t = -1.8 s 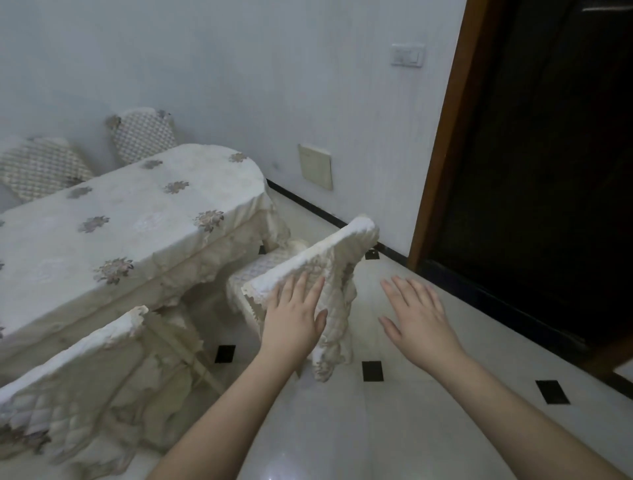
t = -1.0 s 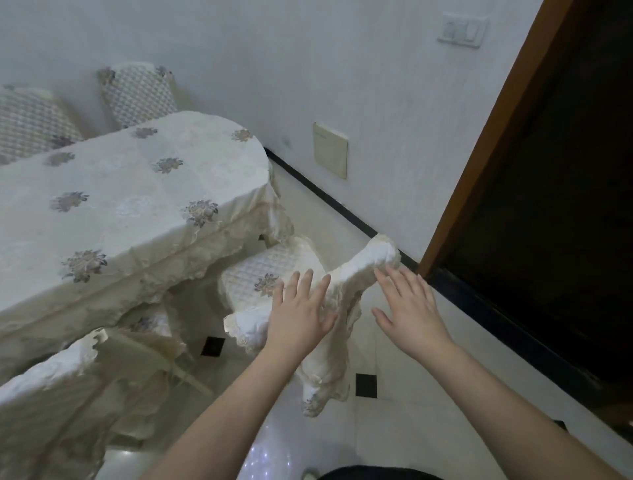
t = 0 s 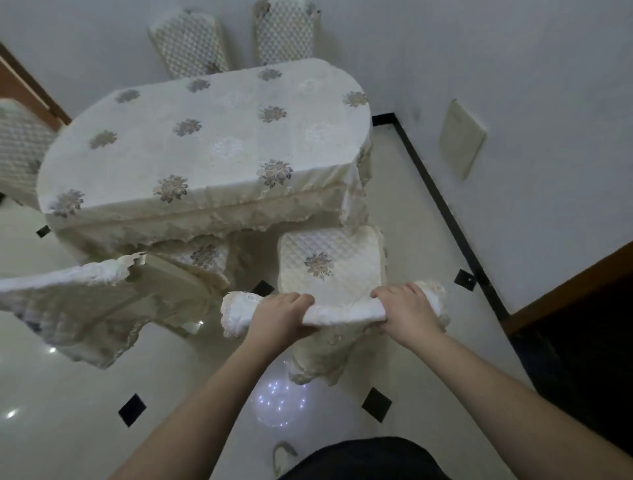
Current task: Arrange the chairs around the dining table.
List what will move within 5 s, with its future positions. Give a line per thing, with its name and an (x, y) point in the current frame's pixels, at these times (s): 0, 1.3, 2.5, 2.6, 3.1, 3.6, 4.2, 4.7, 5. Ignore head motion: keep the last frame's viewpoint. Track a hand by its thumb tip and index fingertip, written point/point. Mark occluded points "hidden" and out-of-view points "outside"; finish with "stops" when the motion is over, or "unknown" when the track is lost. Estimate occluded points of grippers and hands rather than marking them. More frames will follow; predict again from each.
dining chair with cream quilted cover: (331, 315) (305, 334) (267, 285) (267, 281) (266, 270) stops
left hand: (320, 328)/(306, 311) (240, 341)/(245, 329) (209, 281)/(213, 272) (207, 275)/(212, 267) (210, 256)/(213, 249) (215, 260)/(217, 247) (242, 276)/(223, 235) (234, 273)/(224, 236) (223, 253)/(224, 241)
right hand: (372, 321)/(369, 296) (356, 339)/(350, 330) (299, 261)/(291, 253) (296, 259)/(287, 250) (295, 243)/(291, 235) (305, 240)/(295, 230) (262, 258)/(266, 223) (272, 252)/(275, 229) (296, 241)/(292, 223)

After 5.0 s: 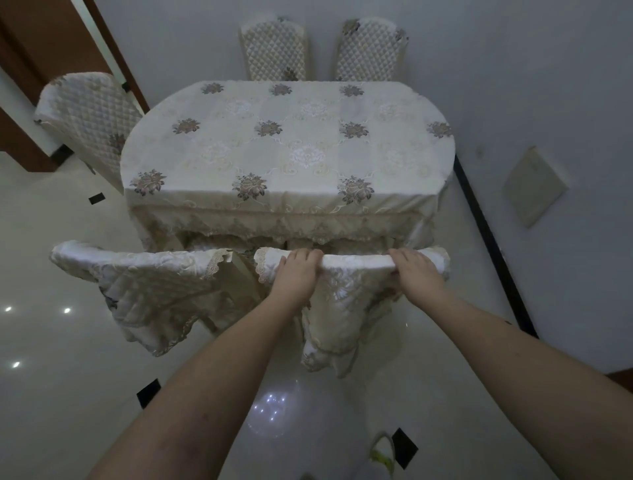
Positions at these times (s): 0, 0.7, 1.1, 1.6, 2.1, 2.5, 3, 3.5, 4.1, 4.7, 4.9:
left hand: (318, 268)/(319, 255) (303, 266)/(316, 255) (325, 283)/(316, 250) (366, 339)/(359, 293) (508, 338)/(498, 299) outside outside outside outside (555, 30)/(537, 34) (551, 21)/(534, 25)
right hand: (394, 270)/(390, 250) (403, 272)/(394, 257) (387, 291)/(395, 254) (435, 347)/(436, 310) (606, 406)/(581, 347) outside outside outside outside (620, 7)/(610, 11) (592, 11)/(586, 18)

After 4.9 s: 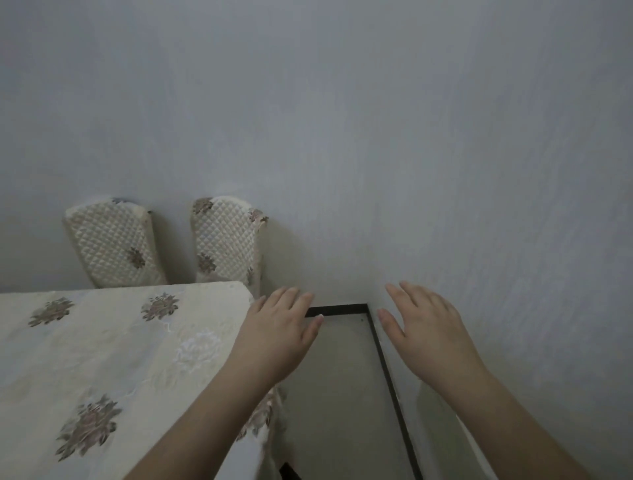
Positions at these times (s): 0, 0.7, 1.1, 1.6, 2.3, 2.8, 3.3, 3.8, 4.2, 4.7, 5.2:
dining chair with cream quilted cover: (228, 244) (228, 244) (228, 244) (228, 244) (228, 244) (228, 244) (228, 236) (226, 238) (220, 243) (201, 252) (196, 259)
left hand: (319, 316)/(308, 301) (322, 233)/(318, 232) (298, 216)/(293, 214) (282, 207)/(275, 199) (257, 204)/(249, 198) (236, 205)/(229, 201) (233, 205)/(225, 197) (231, 205)/(220, 200) (223, 207)/(209, 203) (199, 212)/(180, 210) (192, 217)/(174, 216)
right hand: (381, 308)/(392, 293) (355, 235)/(361, 231) (327, 214)/(335, 211) (303, 202)/(308, 200) (269, 191)/(268, 188) (247, 202)/(249, 190) (245, 216)/(247, 199) (243, 214)/(241, 199) (238, 215)/(233, 202) (215, 221)/(207, 207) (212, 227)/(203, 212)

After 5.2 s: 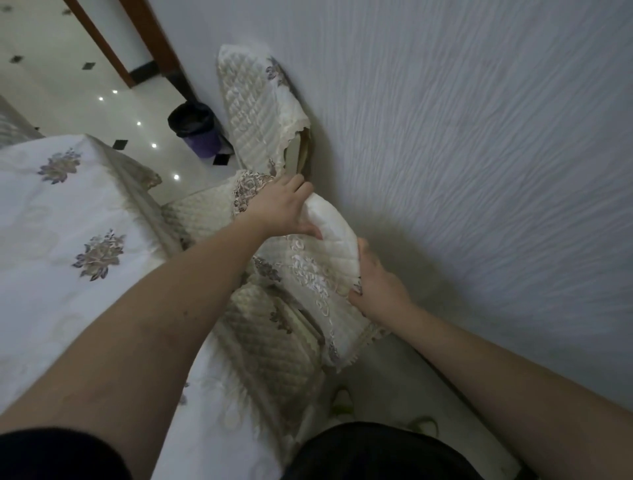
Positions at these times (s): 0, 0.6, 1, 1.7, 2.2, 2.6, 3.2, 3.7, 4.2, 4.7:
dining chair with cream quilted cover: (295, 295) (297, 298) (300, 283) (304, 289) (310, 293) (311, 289) (308, 295) (298, 302) (312, 312) (312, 312)
left hand: (324, 235)/(305, 196) (322, 239)/(308, 190) (339, 276)/(323, 249) (386, 322)/(338, 288) (400, 339)/(338, 284) (397, 335)/(340, 279) (377, 319)/(346, 286) (257, 329)/(238, 298) (219, 431)/(185, 402) outside
right hand: (341, 289)/(355, 236) (345, 296)/(352, 243) (349, 252)/(347, 234) (336, 264)/(344, 236) (331, 257)/(344, 231) (330, 250)/(342, 223) (333, 251)/(343, 223) (326, 264)/(322, 222) (302, 311)/(293, 278) outside

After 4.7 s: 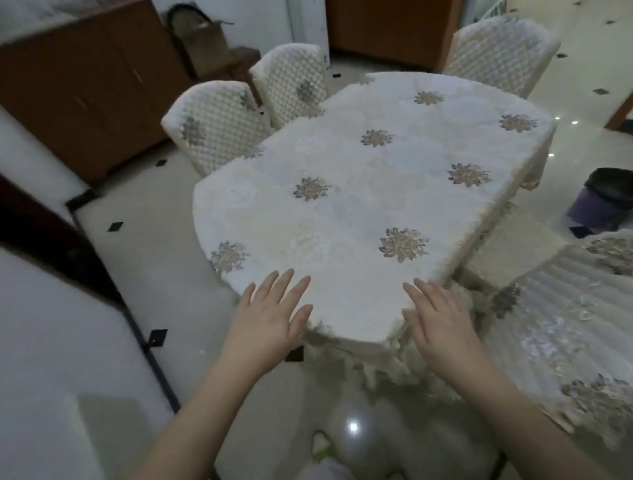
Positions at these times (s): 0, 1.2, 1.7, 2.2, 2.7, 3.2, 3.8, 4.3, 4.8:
left hand: (307, 306)/(307, 275) outside/(9, 229) outside outside (15, 94)/(21, 91) (44, 71)/(47, 66) (131, 44)/(136, 37) (180, 28)/(186, 29) (219, 11)/(226, 9)
right hand: (405, 306)/(406, 288) (86, 211)/(105, 198) outside/(10, 161) (5, 132)/(25, 132) (52, 93)/(64, 91) (72, 75)/(81, 73) (146, 48)/(158, 48) (189, 24)/(201, 28) (223, 7)/(232, 9)

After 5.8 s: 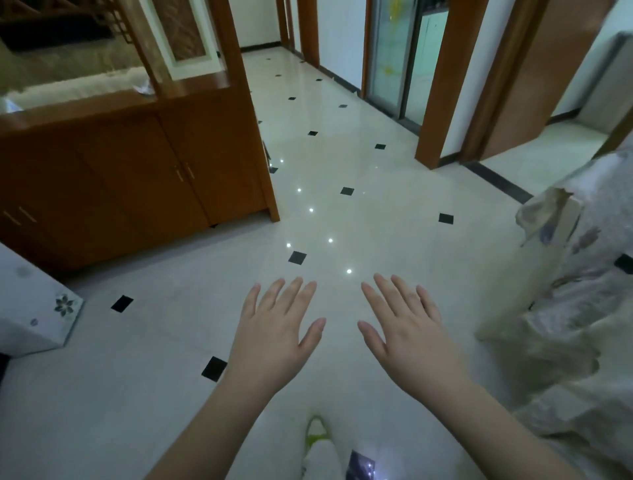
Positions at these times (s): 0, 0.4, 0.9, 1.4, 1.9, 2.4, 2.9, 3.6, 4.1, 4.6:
left hand: (320, 316)/(309, 285) (333, 202)/(330, 185) (415, 138)/(413, 129) (461, 98)/(459, 94) (514, 73)/(518, 64) (607, 60)/(613, 62) outside outside outside outside
right hand: (363, 320)/(370, 290) (361, 204)/(370, 191) (445, 144)/(454, 143) (484, 108)/(490, 110) (534, 85)/(546, 88) (632, 78)/outside outside outside outside outside

